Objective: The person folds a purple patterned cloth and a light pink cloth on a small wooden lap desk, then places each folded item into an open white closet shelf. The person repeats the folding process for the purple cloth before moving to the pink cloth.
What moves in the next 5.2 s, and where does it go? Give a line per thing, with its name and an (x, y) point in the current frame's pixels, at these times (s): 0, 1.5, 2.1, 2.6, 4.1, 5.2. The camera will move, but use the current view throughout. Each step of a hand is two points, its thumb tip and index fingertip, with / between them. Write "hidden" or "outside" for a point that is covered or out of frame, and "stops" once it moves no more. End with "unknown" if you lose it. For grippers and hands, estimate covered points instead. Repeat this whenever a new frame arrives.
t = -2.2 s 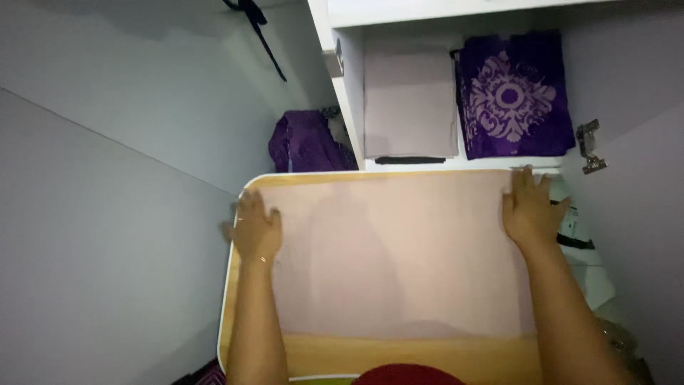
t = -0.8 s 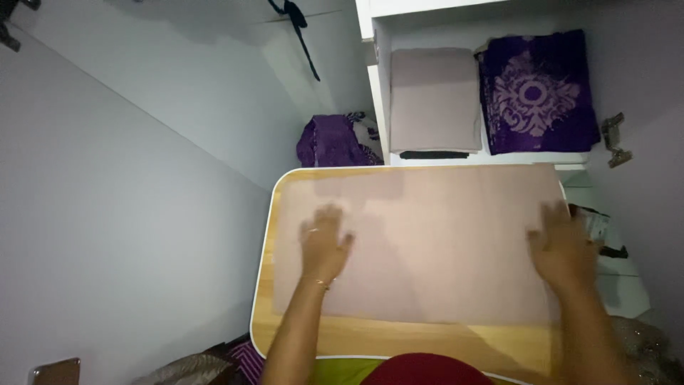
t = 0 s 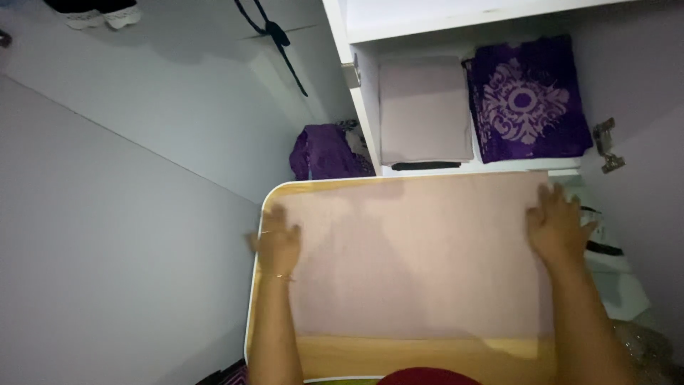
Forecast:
light pink cloth: (411, 257) (411, 257) (418, 263) (413, 185) (411, 250) (411, 250)
left hand: (302, 226)/(286, 208) (309, 227)/(299, 206) (311, 216)/(304, 208) (241, 179)/(227, 172) (350, 231)/(343, 206) (318, 251)/(318, 219)
right hand: (525, 208)/(536, 189) (537, 221)/(546, 198) (516, 201)/(519, 192) (623, 152)/(600, 142) (448, 223)/(451, 198) (485, 224)/(498, 200)

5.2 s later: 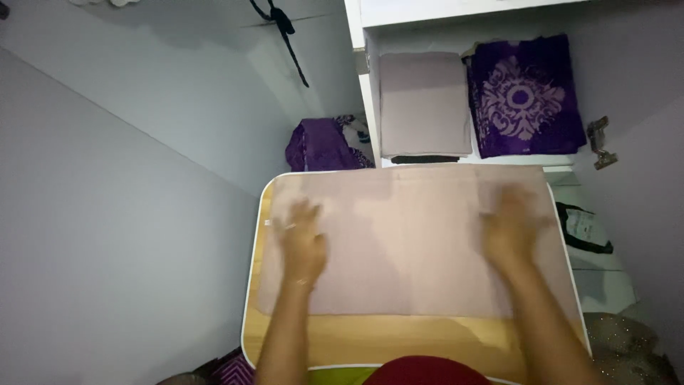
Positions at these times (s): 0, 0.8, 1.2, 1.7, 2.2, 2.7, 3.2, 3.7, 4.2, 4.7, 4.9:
light pink cloth: (411, 241) (411, 241) (411, 241) (411, 241) (411, 241) (411, 241) (411, 241) (414, 239) (427, 239) (380, 238) (371, 241)
left hand: (321, 237)/(321, 206) (346, 218)/(340, 192) (321, 234)/(316, 210) (398, 220)/(403, 193) (318, 201)/(311, 185) (350, 228)/(343, 201) (390, 249)/(385, 217) (328, 232)/(311, 208) (346, 235)/(339, 215) (370, 217)/(386, 209) (381, 230)/(372, 211)
right hand: (486, 214)/(500, 191) (466, 217)/(473, 190) (490, 229)/(500, 202) (404, 218)/(404, 192) (516, 183)/(530, 166) (475, 213)/(481, 187) (428, 240)/(432, 211) (538, 224)/(560, 205) (562, 224)/(569, 213) (402, 229)/(396, 203) (413, 219)/(406, 202)

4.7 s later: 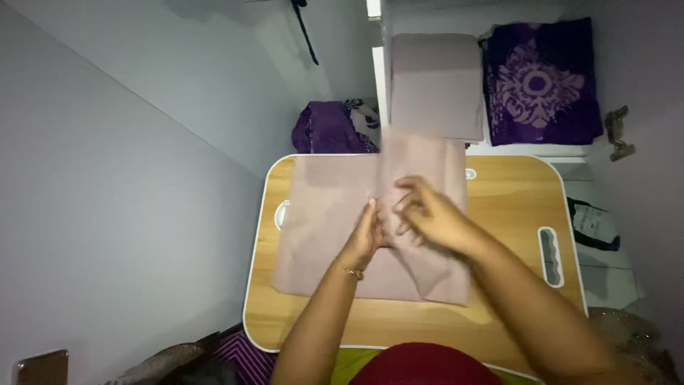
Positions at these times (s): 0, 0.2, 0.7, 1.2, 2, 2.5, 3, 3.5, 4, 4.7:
light pink cloth: (385, 222) (376, 226) (359, 227) (360, 226) (405, 218) (452, 224) (451, 228) (450, 226) (435, 238) (447, 240)
left hand: (376, 200)/(393, 193) (387, 214)/(378, 195) (308, 218)/(295, 187) (314, 210)/(314, 183) (353, 238)/(333, 198) (397, 237)/(387, 197) (387, 237)/(384, 222) (395, 269)/(380, 261) (327, 234)/(321, 221) (365, 221)/(355, 209)
right hand: (409, 213)/(403, 186) (419, 204)/(413, 187) (443, 208)/(448, 191) (417, 209)/(415, 184) (469, 206)/(459, 185) (508, 227)/(522, 204) (513, 233)/(522, 209) (481, 226)/(481, 206) (445, 232)/(445, 216) (488, 222)/(499, 200)

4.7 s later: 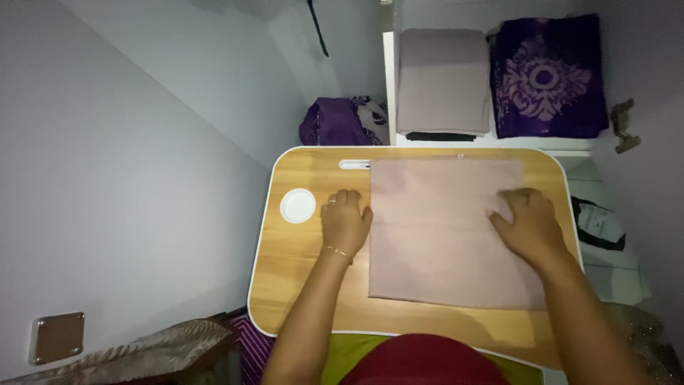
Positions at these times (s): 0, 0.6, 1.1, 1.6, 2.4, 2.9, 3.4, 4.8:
light pink cloth: (451, 230) (448, 216) (444, 215) (444, 215) (444, 215) (444, 215) (444, 215) (444, 223)
left hand: (370, 209)/(361, 197) (374, 194)/(361, 178) (398, 189)/(398, 166) (424, 205)/(433, 182) (404, 217)/(408, 193) (406, 203)/(418, 179) (377, 181)/(371, 162) (358, 231)/(370, 224)
right hand: (492, 211)/(503, 191) (512, 171)/(521, 147) (438, 189)/(443, 165) (434, 201)/(437, 174) (450, 222)/(450, 195) (434, 200)/(430, 176) (517, 189)/(520, 167) (514, 260)/(513, 233)

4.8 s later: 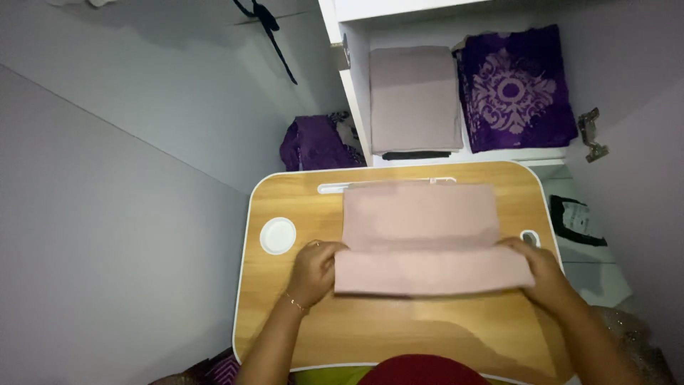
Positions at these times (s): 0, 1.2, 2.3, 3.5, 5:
light pink cloth: (425, 241) (424, 224) (419, 227) (416, 226) (410, 226)
left hand: (337, 260)/(350, 251) (352, 219)/(350, 207) (351, 205)/(346, 195) (352, 269)/(362, 242) (384, 226)/(378, 199)
right hand: (498, 273)/(494, 245) (478, 242)/(490, 207) (481, 195)/(479, 187) (480, 270)/(467, 241) (437, 215)/(439, 188)

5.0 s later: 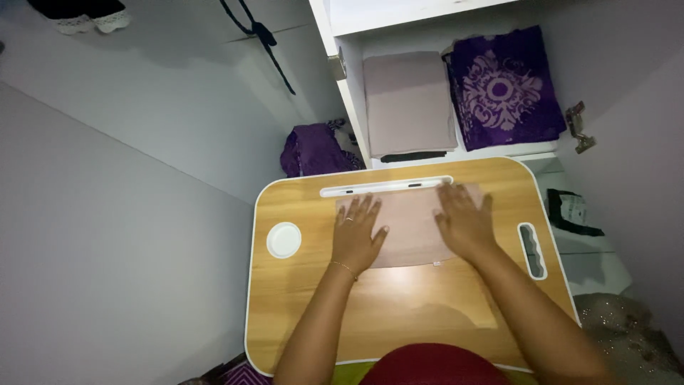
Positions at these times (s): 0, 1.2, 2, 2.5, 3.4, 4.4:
light pink cloth: (411, 227) (413, 235) (433, 225) (436, 105) (411, 102) (411, 102)
left hand: (387, 228)/(379, 202) (376, 235)/(368, 204) (396, 232)/(415, 207) (403, 122)/(399, 81) (393, 149)/(389, 123) (387, 210)/(371, 187)
right hand: (437, 215)/(438, 189) (467, 241)/(487, 229) (447, 242)/(471, 199) (456, 104)/(484, 57) (427, 130)/(426, 109) (441, 195)/(446, 171)

